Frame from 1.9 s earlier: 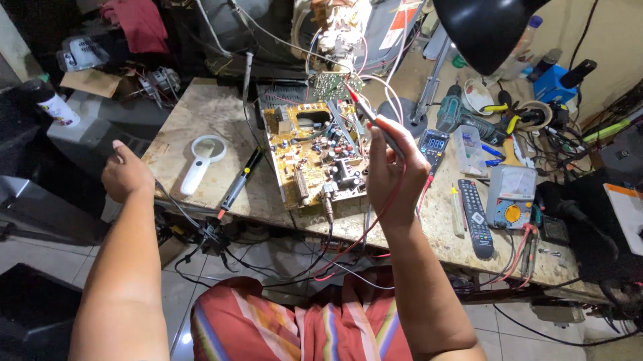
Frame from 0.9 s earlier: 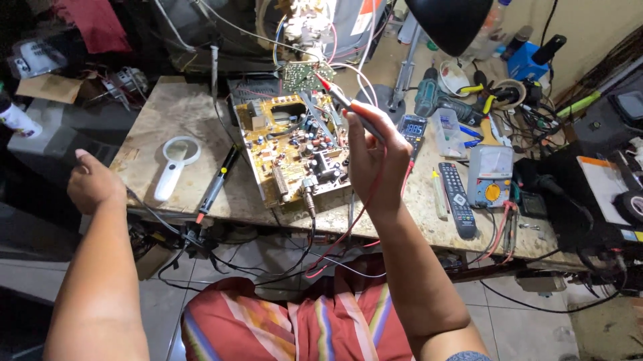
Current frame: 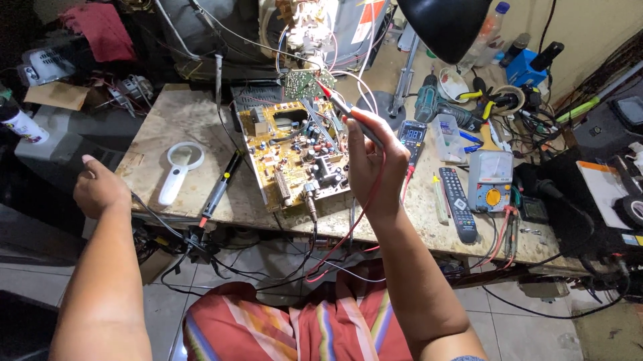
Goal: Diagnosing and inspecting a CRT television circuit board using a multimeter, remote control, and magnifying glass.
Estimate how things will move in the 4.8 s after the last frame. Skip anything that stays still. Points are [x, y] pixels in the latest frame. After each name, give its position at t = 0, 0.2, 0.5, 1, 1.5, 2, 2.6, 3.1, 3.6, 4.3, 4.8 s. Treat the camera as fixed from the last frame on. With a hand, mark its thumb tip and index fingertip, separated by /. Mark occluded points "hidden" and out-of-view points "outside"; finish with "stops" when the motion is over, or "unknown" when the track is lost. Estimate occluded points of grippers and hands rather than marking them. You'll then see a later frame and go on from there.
red and grey multimeter probe: [351, 114] [347, 112] [348, 112] [349, 128] [349, 137] [336, 147] [361, 164] [421, 203] [421, 199] stops
white magnifying glass: [180, 169] [180, 169] [180, 169] [180, 169] [180, 169] [180, 169] [180, 169] [174, 168] [252, 120] [304, 115] [306, 110]
left hand: [82, 159]/[101, 173] [83, 160]/[98, 176] [81, 159]/[98, 176] [82, 159]/[100, 176] [79, 158]/[99, 175] [82, 160]/[98, 175] [94, 155]/[85, 169] [181, 177]/[159, 174] [247, 132]/[248, 110] [298, 127]/[291, 100] [296, 124]/[290, 98]
right hand: [349, 125]/[352, 111] [347, 124]/[350, 110] [348, 123]/[352, 110] [353, 138]/[354, 124] [351, 149]/[354, 134] [341, 155]/[338, 146] [366, 175]/[366, 165] [415, 212]/[414, 200] [412, 210]/[411, 198] stops

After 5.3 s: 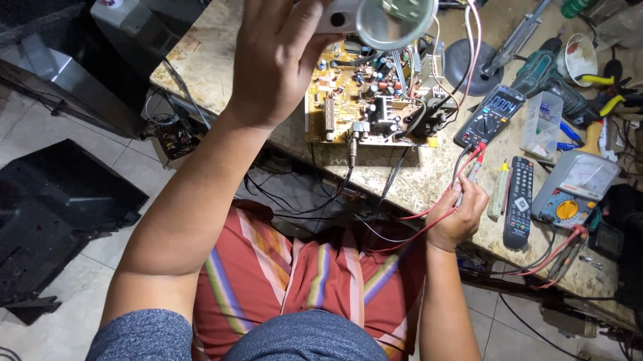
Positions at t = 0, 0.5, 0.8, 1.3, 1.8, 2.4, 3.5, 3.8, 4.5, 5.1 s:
red and grey multimeter probe: [468, 178] [437, 178] [427, 174] [425, 179] [423, 179] [414, 183] stops
white magnifying glass: [352, 19] [234, 75] [241, 76] [232, 79] stops
paintbrush with red-tipped yellow handle: [592, 140] [592, 140] [592, 140] [592, 140] [592, 140] [592, 140] [592, 140] [577, 137] outside [336, 92]
black power plug with cord: hidden hidden hidden [210, 144] [202, 154] [233, 101] [175, 104] outside [142, 46] [154, 53]
left hand: [338, 26]/outside [233, 87]/[215, 76] [238, 79]/[219, 66] [222, 143]/[214, 139] [201, 156]/[196, 157] [241, 110]/[223, 90] [171, 119]/[175, 107] [118, 2]/outside [154, 37]/[135, 27] [159, 40]/[148, 41]
right hand: [455, 190]/[460, 174] [430, 187]/[430, 177] [433, 193]/[424, 174] [437, 188]/[435, 176] [432, 188]/[433, 175] [429, 192]/[429, 180] [581, 167]/[602, 160] [552, 157]/[581, 157] outside [377, 76]/[381, 74]

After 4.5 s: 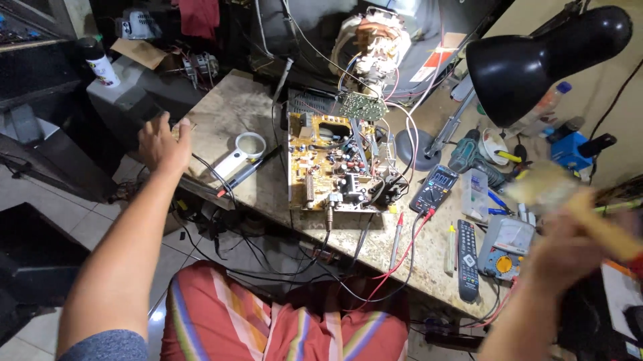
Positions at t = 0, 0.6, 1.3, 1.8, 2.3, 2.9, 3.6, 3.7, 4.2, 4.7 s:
white magnifying glass: [239, 155] [239, 155] [239, 155] [242, 150] [240, 155] [239, 149] [231, 148] [244, 188] [273, 261] [353, 266]
paintbrush with red-tipped yellow handle: [575, 204] [379, 178] [327, 187] [372, 192] [383, 199] [450, 244] [443, 253] [443, 253] [443, 253] [432, 239]
left hand: [186, 122]/[168, 114] [190, 125]/[178, 124] [190, 125]/[176, 119] [249, 156]/[241, 141] [259, 174]/[247, 165] [242, 159]/[223, 148] [245, 160]/[225, 145] [260, 202]/[239, 186] [280, 281]/[270, 257] [355, 283]/[344, 262]
right hand: [574, 204]/[577, 199] [380, 161]/[384, 161] [345, 171]/[337, 172] [378, 169]/[382, 165] [370, 187]/[371, 184] [444, 244]/[457, 233] [390, 264]/[392, 263] [355, 278]/[358, 267] [361, 265]/[371, 253] [414, 251]/[438, 233]

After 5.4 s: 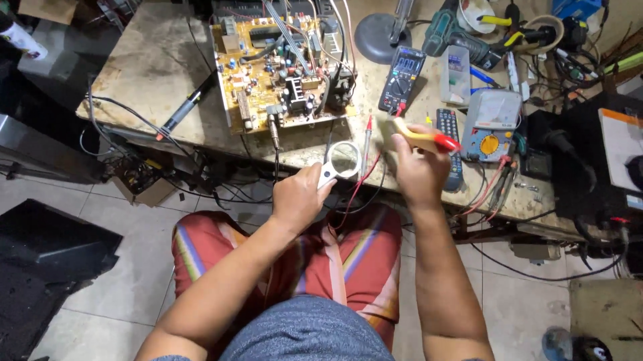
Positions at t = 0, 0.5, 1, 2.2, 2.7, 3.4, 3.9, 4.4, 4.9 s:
white magnifying glass: [331, 173] [337, 175] [302, 170] [241, 11] outside outside outside outside outside
paintbrush with red-tipped yellow handle: [414, 136] [434, 151] [446, 81] [425, 86] stops
black desk lamp: [383, 37] [383, 37] [383, 37] [383, 37] [383, 37] [369, 22] outside outside outside
left hand: [332, 187]/[318, 171] [327, 172]/[344, 183] [289, 170]/[320, 175] [253, 27]/outside [255, 19]/outside outside outside outside outside
right hand: [383, 144]/[399, 136] [408, 152]/[423, 142] [446, 83]/[452, 79] [395, 123]/[402, 119] [405, 124]/[408, 114] [392, 13]/[401, 21] [391, 13]/[404, 25] [391, 27]/[404, 37] [390, 30]/[407, 43]

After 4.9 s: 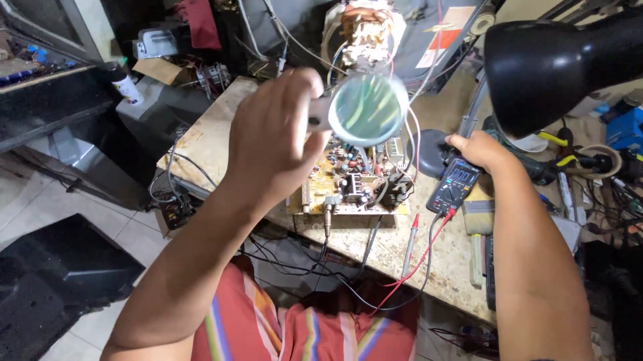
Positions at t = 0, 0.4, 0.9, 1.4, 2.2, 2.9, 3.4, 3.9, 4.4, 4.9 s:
white magnifying glass: [325, 116] [330, 138] [320, 131] [313, 130] [312, 125] [313, 128] [325, 128] [331, 127] [333, 136] [331, 138]
black desk lamp: [543, 72] [379, 142] stops
left hand: [314, 122]/[316, 89] [314, 143]/[317, 119] [318, 139]/[305, 112] [318, 138]/[299, 114] [317, 134]/[297, 109] [319, 135]/[299, 112] [328, 135]/[311, 111] [331, 137]/[317, 109] [336, 145]/[320, 117] [334, 147]/[318, 120]
right hand: [451, 141]/[464, 153] [461, 133]/[469, 141] [448, 244]/[446, 257] [445, 239]/[442, 254] [445, 241]/[445, 249] [445, 238]/[444, 256] stops

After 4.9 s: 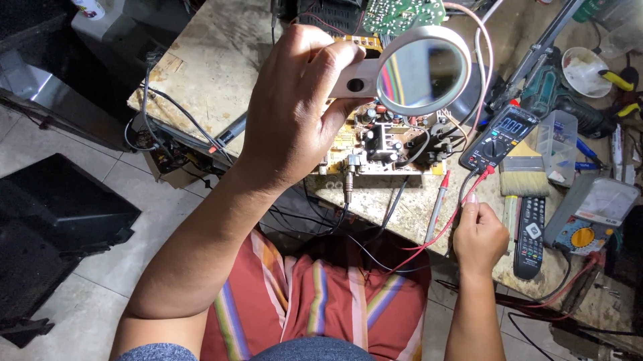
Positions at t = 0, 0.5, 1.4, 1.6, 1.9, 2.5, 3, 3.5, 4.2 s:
white magnifying glass: [370, 80] [343, 81] [339, 68] [340, 61] [342, 61] [338, 67] [199, 79] [196, 53] [305, 75]
left hand: [370, 92]/[356, 51] [320, 95]/[325, 56] [334, 83]/[320, 46] [334, 78]/[320, 36] [343, 78]/[322, 36] [346, 82]/[321, 39] [224, 90]/[185, 65] [214, 69]/[178, 34] [297, 104]/[272, 46]
right hand: [474, 201]/[468, 219] [475, 200]/[470, 218] [476, 200]/[470, 216] [475, 201]/[471, 217] [476, 202]/[470, 212] [474, 205]/[468, 221] [483, 198]/[467, 218] [493, 218]/[473, 235] [481, 208]/[465, 224]

